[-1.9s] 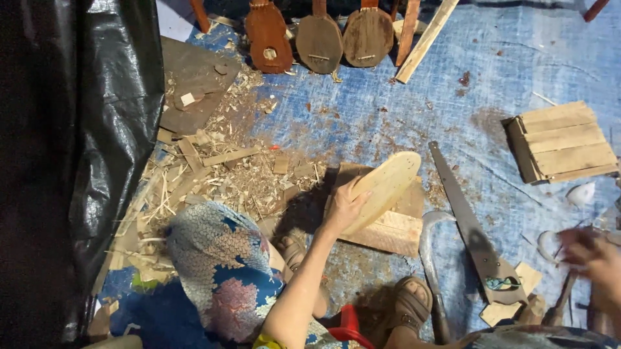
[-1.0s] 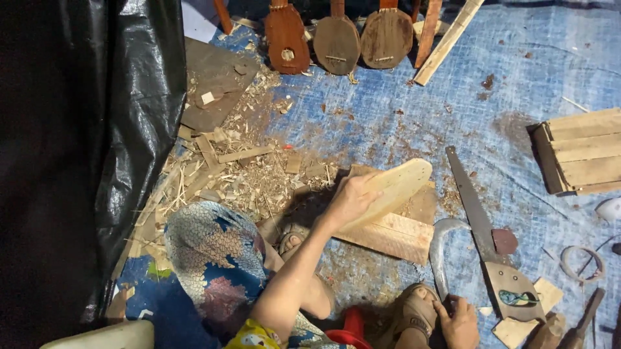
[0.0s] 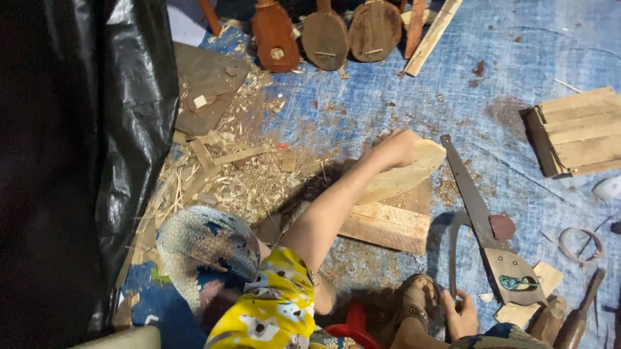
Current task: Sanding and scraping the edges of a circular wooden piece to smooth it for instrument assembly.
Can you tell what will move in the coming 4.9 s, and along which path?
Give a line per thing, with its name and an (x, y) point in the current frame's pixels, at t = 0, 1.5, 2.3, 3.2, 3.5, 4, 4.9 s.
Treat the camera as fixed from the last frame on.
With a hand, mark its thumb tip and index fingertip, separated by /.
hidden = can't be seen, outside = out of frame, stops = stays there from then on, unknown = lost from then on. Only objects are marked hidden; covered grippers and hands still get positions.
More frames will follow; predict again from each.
hooked billhook knife: (453, 262) (456, 189) (469, 176) (456, 186) (472, 175) (466, 174) (470, 170)
left hand: (399, 159)/(410, 159) (403, 167)/(428, 157) (403, 161)/(424, 155) (395, 162)/(412, 160) (398, 161)/(415, 157) (407, 164)/(414, 159) (404, 167)/(408, 161)
right hand: (449, 298)/(454, 293) (461, 230)/(466, 229) (468, 228)/(472, 223) (463, 228)/(470, 225) (471, 224)/(472, 214) (464, 222)/(464, 217) (466, 220)/(466, 214)

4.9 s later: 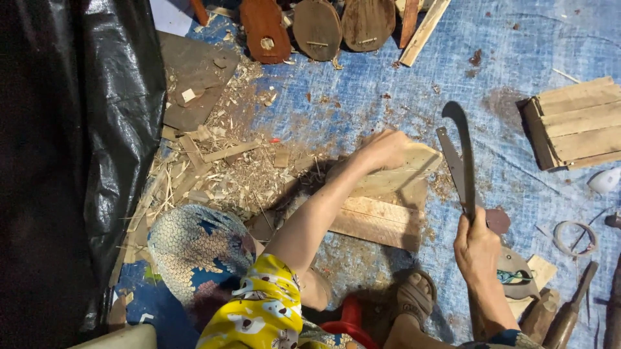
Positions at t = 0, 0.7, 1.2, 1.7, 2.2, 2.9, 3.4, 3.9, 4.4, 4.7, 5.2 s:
round wooden board with braces: (393, 173) (395, 175) (392, 171) (393, 174) (392, 176) (382, 185) stops
hooked billhook knife: (469, 171) (451, 193) (465, 173) (467, 174) (455, 179) (464, 252) (454, 268) (442, 269) stops
left hand: (401, 161)/(405, 154) (394, 158)/(408, 156) (394, 157)/(417, 154) (390, 156)/(413, 152) (396, 165)/(422, 155) (404, 161)/(402, 153) (392, 162)/(399, 137) (374, 240)/(403, 210) (370, 205)/(351, 180) (362, 209)/(342, 205) (363, 206)/(361, 208)
right hand: (464, 214)/(464, 209) (455, 226)/(459, 222) (463, 221)/(465, 210) (464, 220)/(467, 209) (459, 220)/(462, 212) (455, 292)/(448, 283) (442, 306)/(437, 299) (431, 306)/(427, 297) (429, 306)/(426, 300) (429, 304)/(425, 298) (428, 300)/(423, 295)

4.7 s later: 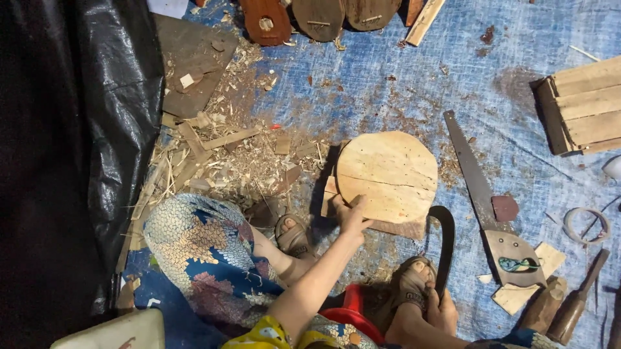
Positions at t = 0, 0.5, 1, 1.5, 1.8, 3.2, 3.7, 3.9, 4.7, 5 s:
round wooden board with braces: (386, 177) (388, 175) (389, 174) (384, 180) (385, 180) (379, 143) (382, 139) (381, 146) (390, 153) (388, 154)
hooked billhook knife: (446, 257) (445, 257) (446, 257) (445, 256) (446, 255) (465, 202) (489, 182) (488, 155) (476, 129) (455, 167)
left hand: (365, 197)/(345, 192) (366, 193)/(364, 195) (353, 187)/(355, 189) (343, 194)/(328, 171) (354, 214)/(389, 191) (361, 152)/(362, 127) (380, 132)/(380, 119) (394, 138)/(398, 120) (396, 149)/(404, 139) (391, 145)/(404, 137)
right hand: (432, 292)/(428, 286) (430, 288)/(426, 283) (431, 288)/(425, 284) (430, 288)/(425, 284) (432, 287)/(426, 283) (457, 245)/(448, 239) (479, 226)/(479, 223) (480, 202)/(490, 187) (476, 180)/(483, 172) (466, 200)/(471, 198)

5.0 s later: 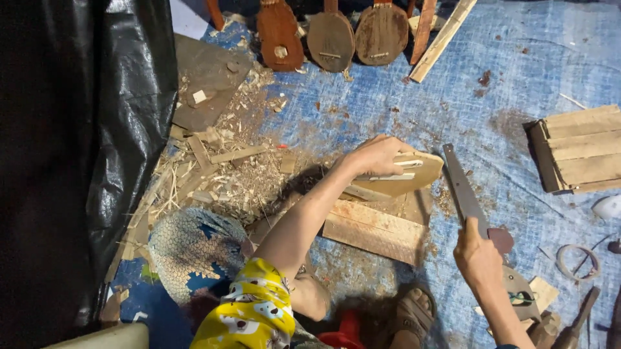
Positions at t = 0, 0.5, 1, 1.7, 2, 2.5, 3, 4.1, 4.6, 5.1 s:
hooked billhook knife: (455, 194) (458, 190) (459, 179) (449, 198) (478, 167) (458, 166) (451, 176) (489, 159) (472, 167) (461, 164)
left hand: (395, 169)/(408, 163) (396, 169)/(411, 160) (402, 172)/(414, 155) (400, 171)/(413, 154) (399, 170)/(411, 156) (397, 171)/(408, 155) (401, 170)/(412, 155) (401, 170)/(414, 152) (397, 169)/(408, 150) (397, 168)/(408, 149)
right hand: (465, 227)/(470, 225) (465, 224)/(470, 216) (465, 224)/(469, 217) (458, 233)/(462, 230) (469, 219)/(475, 209) (460, 220)/(464, 210) (456, 220)/(461, 213) (475, 212)/(482, 205) (464, 216)/(470, 206) (459, 215)/(462, 203)

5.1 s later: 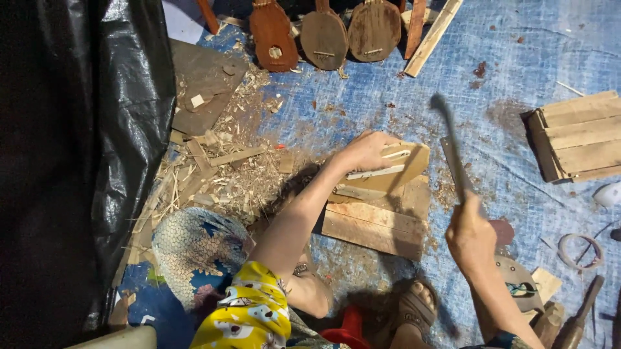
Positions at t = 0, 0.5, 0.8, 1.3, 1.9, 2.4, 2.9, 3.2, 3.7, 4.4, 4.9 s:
hooked billhook knife: (456, 158) (440, 161) (458, 153) (467, 150) (438, 183) (438, 183) (442, 177) (437, 167) (438, 169) (438, 187) (437, 186)
right hand: (456, 209)/(459, 198) (451, 208)/(456, 200) (461, 205)/(463, 193) (461, 203)/(465, 193) (449, 222)/(452, 214) (448, 221)/(452, 211) (450, 217)/(452, 207) (445, 210)/(450, 202) (444, 213)/(449, 203) (448, 225)/(449, 211) (446, 219)/(447, 210)

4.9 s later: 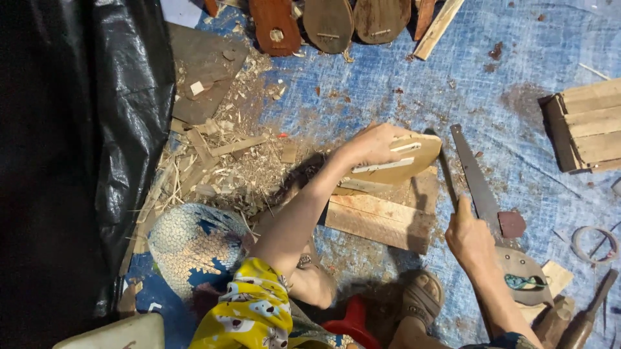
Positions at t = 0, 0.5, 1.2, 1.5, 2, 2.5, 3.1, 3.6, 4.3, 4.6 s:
hooked billhook knife: (448, 176) (455, 165) (452, 162) (460, 168) (447, 179) (469, 151) (449, 160) (446, 181) (453, 156) (482, 149)
left hand: (401, 157)/(413, 138) (407, 156)/(413, 138) (400, 158)/(417, 138) (400, 158)/(416, 136) (400, 157)/(413, 135) (401, 157)/(416, 135) (401, 155)/(420, 132) (399, 154)/(418, 135) (408, 161)/(419, 143) (408, 159)/(426, 136)
right hand: (456, 211)/(458, 202) (463, 210)/(465, 197) (455, 204)/(460, 201) (453, 211)/(456, 201) (450, 218)/(457, 206) (465, 198)/(470, 191) (456, 205)/(464, 198) (453, 219)/(459, 211) (459, 202)/(466, 197) (469, 203)/(475, 192)

